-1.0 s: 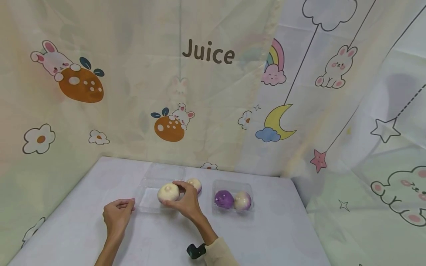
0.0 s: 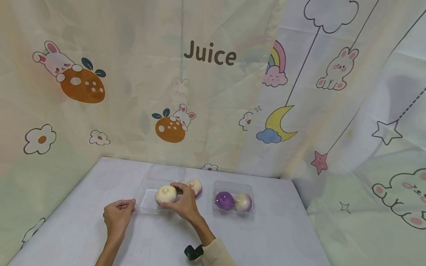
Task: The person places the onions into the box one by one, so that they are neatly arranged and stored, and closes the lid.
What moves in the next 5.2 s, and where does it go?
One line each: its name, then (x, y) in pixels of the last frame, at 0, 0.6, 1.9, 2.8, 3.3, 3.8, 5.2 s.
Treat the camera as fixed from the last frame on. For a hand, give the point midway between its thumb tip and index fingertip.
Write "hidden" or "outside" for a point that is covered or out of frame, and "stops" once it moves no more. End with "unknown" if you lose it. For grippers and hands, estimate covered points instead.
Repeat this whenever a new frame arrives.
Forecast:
white and purple onion: (166, 196) (165, 195) (161, 195) (156, 194) (153, 194) (152, 195) (149, 197)
right hand: (165, 195) (164, 194) (160, 195) (155, 195) (151, 193) (150, 194) (148, 197)

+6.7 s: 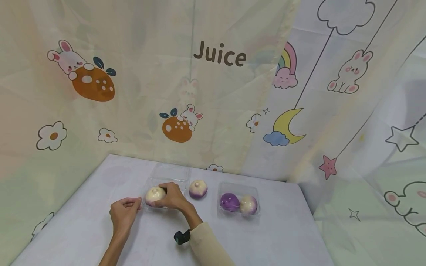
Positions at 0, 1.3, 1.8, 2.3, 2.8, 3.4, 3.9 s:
right hand: (154, 198) (161, 191) (165, 189) (172, 185) (180, 182) (190, 181) (195, 182)

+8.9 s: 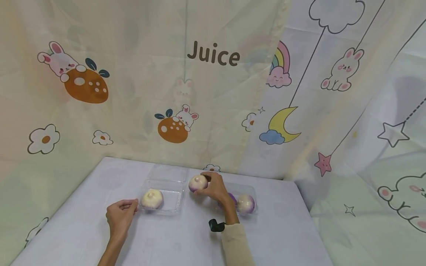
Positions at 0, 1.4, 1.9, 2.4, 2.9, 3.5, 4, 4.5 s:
white and purple onion: (198, 185) (194, 185) (191, 186) (189, 186) (186, 187) (182, 189) (181, 190) (179, 192)
right hand: (198, 184) (193, 185) (190, 186) (188, 188) (185, 189) (182, 190) (181, 191) (178, 194)

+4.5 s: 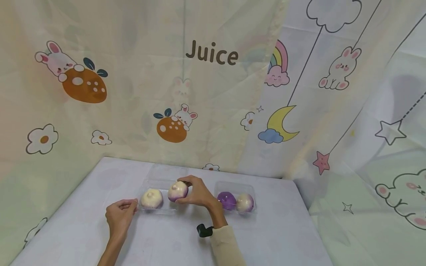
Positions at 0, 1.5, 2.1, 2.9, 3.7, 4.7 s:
white and purple onion: (178, 191) (174, 195) (172, 197) stops
right hand: (177, 193) (172, 196) (170, 198) (168, 203) (168, 201) (179, 177)

